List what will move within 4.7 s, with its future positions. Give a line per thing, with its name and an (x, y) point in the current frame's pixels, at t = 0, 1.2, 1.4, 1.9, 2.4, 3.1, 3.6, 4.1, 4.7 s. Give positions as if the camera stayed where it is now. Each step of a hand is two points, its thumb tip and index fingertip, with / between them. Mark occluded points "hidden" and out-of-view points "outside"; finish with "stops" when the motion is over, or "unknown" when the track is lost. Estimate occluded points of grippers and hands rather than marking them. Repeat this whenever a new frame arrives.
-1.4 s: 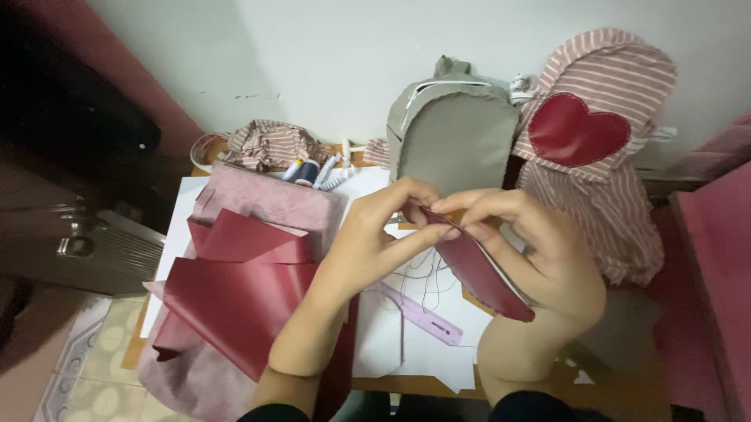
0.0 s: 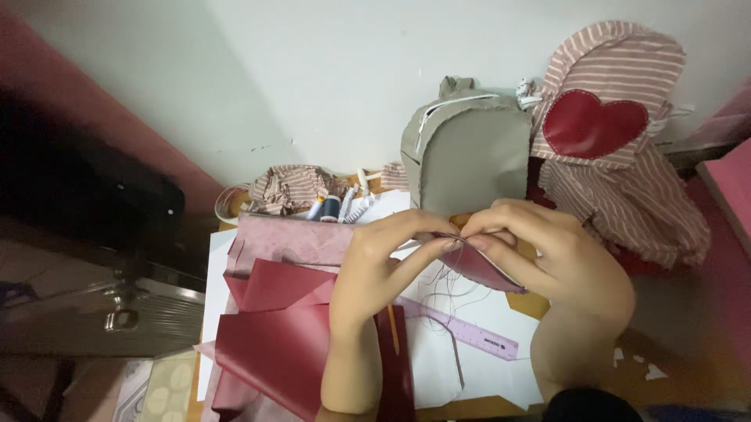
red leather piece with grey backing: (479, 265) (476, 275) (473, 278) (462, 277) (454, 237) (429, 247) (426, 238) (421, 234) (421, 233)
sewing needle with black thread: (460, 239) (460, 247) (461, 247) (466, 239) (468, 213) (447, 265) (470, 263) (437, 264) (437, 271)
left hand: (452, 246)/(456, 233) (449, 251)/(455, 246) (445, 249)/(451, 245) (435, 245)/(442, 244) (446, 205)/(448, 197) (428, 269)/(433, 263) (429, 268)/(433, 260) (434, 271)/(435, 261) (437, 273)/(437, 257)
right hand: (478, 243)/(469, 239) (477, 251)/(471, 246) (475, 248)/(468, 243) (487, 237)/(480, 234) (460, 233)/(463, 213) (455, 256)/(451, 252) (484, 266)/(475, 257) (446, 274)/(441, 259) (442, 275)/(440, 267)

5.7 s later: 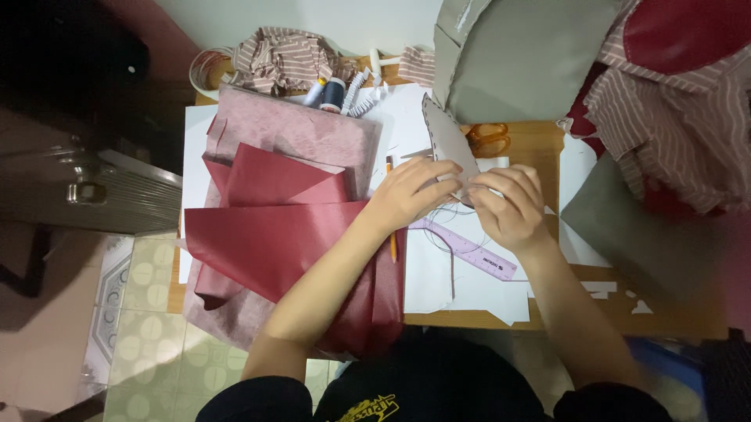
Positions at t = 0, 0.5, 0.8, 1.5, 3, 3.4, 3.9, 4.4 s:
sewing needle with black thread: (466, 189) (485, 182) (504, 178) (476, 188) (486, 176) (490, 175) (458, 194) (455, 194)
right hand: (470, 192)/(468, 191) (493, 180)/(490, 181) (518, 171)/(514, 168) (478, 200)/(490, 179) (492, 175)/(491, 179) (494, 183)/(499, 173) (465, 196)/(463, 182) (462, 194)/(462, 190)

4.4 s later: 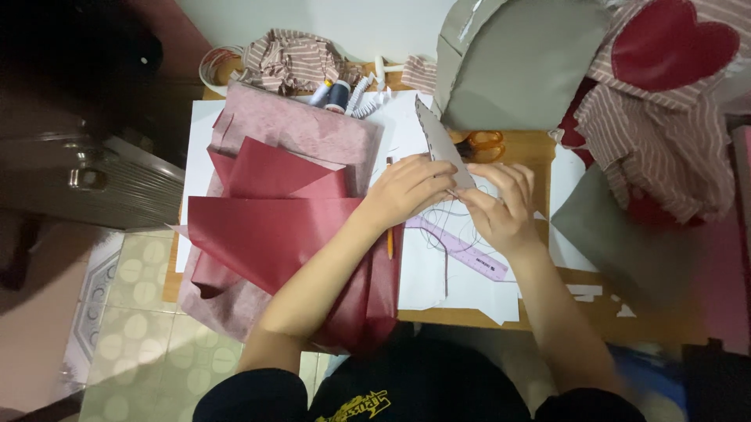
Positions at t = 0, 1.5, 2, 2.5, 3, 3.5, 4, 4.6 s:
red leather piece with grey backing: (444, 148) (440, 147) (441, 145) (440, 144) (438, 145) (438, 153) (434, 149) (427, 144)
sewing needle with black thread: (453, 192) (453, 191) (456, 191) (456, 189) (457, 190) (470, 189) (486, 187) (513, 177)
left hand: (451, 190)/(454, 180) (448, 186)/(451, 178) (450, 189)/(455, 180) (454, 193)/(457, 181) (454, 190)/(456, 183) (450, 191)/(452, 184) (440, 185)/(443, 178) (430, 178)/(435, 170)
right hand: (460, 192)/(460, 189) (460, 191)/(459, 186) (464, 190)/(461, 189) (464, 190)/(460, 189) (464, 191)/(460, 191) (478, 191)/(473, 191) (504, 188)/(499, 187) (535, 179)/(530, 177)

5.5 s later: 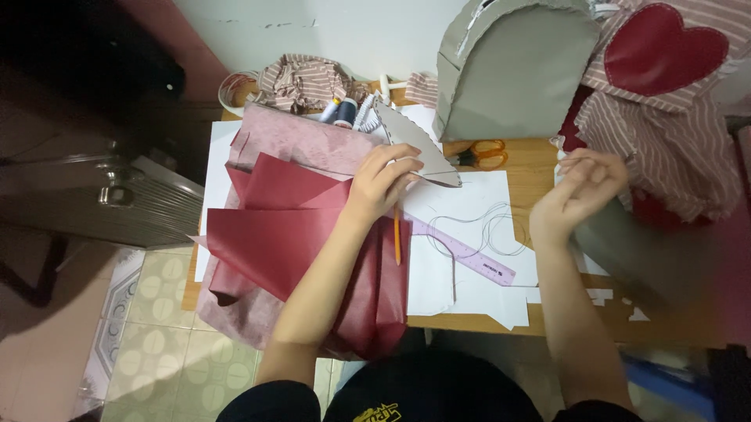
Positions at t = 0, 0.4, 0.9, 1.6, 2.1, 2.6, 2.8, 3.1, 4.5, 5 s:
red leather piece with grey backing: (417, 145) (404, 138) (401, 134) (394, 127) (385, 125) (420, 131) (429, 134) (432, 136) (444, 156) (448, 145)
sewing needle with black thread: (556, 165) (583, 155) (586, 154) (600, 158) (547, 168) (488, 178) (458, 183) (452, 189) (465, 210) (489, 216)
left hand: (415, 175)/(418, 164) (399, 162)/(404, 156) (394, 162)/(400, 153) (398, 162)/(403, 154) (392, 157)/(396, 150) (423, 171)/(432, 165) (434, 180)/(444, 175) (437, 181)/(446, 176) (391, 145)/(388, 141) (397, 135)/(396, 131)
right hand: (592, 162)/(587, 161) (628, 155)/(617, 168) (636, 155)/(627, 163) (649, 157)/(672, 161) (659, 161)/(661, 162) (520, 188)/(560, 175) (445, 212)/(460, 178) (450, 195)/(453, 186) (462, 182)/(492, 146) (487, 160)/(485, 169)

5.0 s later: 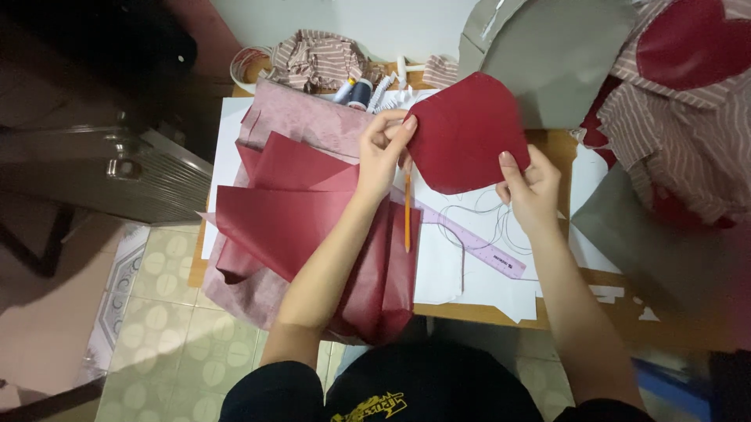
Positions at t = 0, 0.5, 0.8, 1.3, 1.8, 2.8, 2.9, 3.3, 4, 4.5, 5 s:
red leather piece with grey backing: (465, 134) (436, 108) (454, 119) (443, 121) (435, 181) (446, 217) (446, 217) (444, 210) (440, 199) (393, 184) (373, 168)
sewing needle with black thread: (502, 209) (510, 161) (462, 201) (516, 174) (570, 138) (483, 168) (484, 167) (491, 162) (498, 156) (510, 152) (533, 138)
left hand: (412, 121)/(412, 117) (377, 103)/(377, 94) (396, 111)/(393, 99) (390, 108)/(388, 97) (416, 128)/(419, 117) (450, 172)/(457, 165) (451, 172)/(458, 165) (444, 156)/(450, 157) (438, 144)/(446, 144) (415, 121)/(418, 135) (447, 131)/(442, 141)
right hand: (504, 152)/(501, 160) (517, 149)/(506, 145) (465, 195)/(467, 182) (535, 150)/(523, 160) (583, 129)/(584, 129) (490, 167)/(487, 161) (491, 167)/(489, 162) (498, 165)/(496, 160) (509, 157)/(506, 154) (518, 154)/(514, 150) (548, 139)/(541, 128)

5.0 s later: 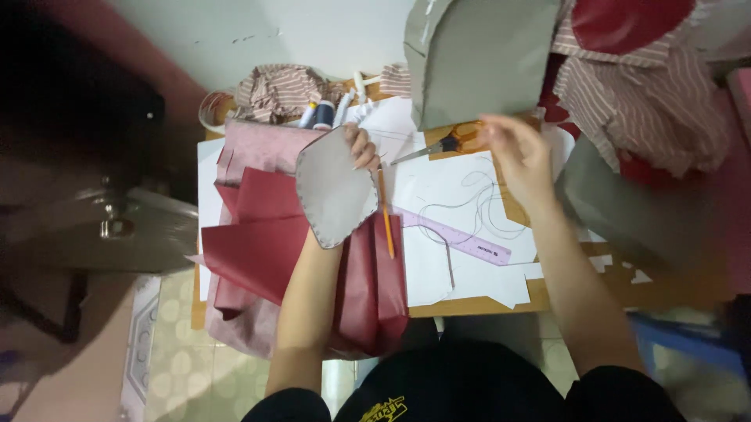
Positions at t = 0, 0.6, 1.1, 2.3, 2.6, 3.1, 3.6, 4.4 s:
red leather piece with grey backing: (336, 186) (334, 185) (338, 188) (342, 186) (341, 187) (343, 186) (345, 184) (361, 192)
sewing needle with black thread: (480, 129) (503, 187) (506, 184) (502, 188) (501, 188) (503, 186) (514, 180) (431, 148)
left hand: (398, 138)/(397, 148) (370, 185)/(373, 189) (342, 201)/(350, 203) (363, 203)/(376, 200) (365, 202)/(379, 199) (366, 203)/(383, 197) (369, 204)/(390, 197) (385, 156)/(412, 144)
right hand: (494, 128)/(486, 118) (509, 193)/(511, 183) (519, 186)/(521, 189) (506, 189)/(517, 194) (504, 186)/(512, 192) (516, 193)/(518, 188) (520, 196)/(530, 199) (442, 143)/(441, 133)

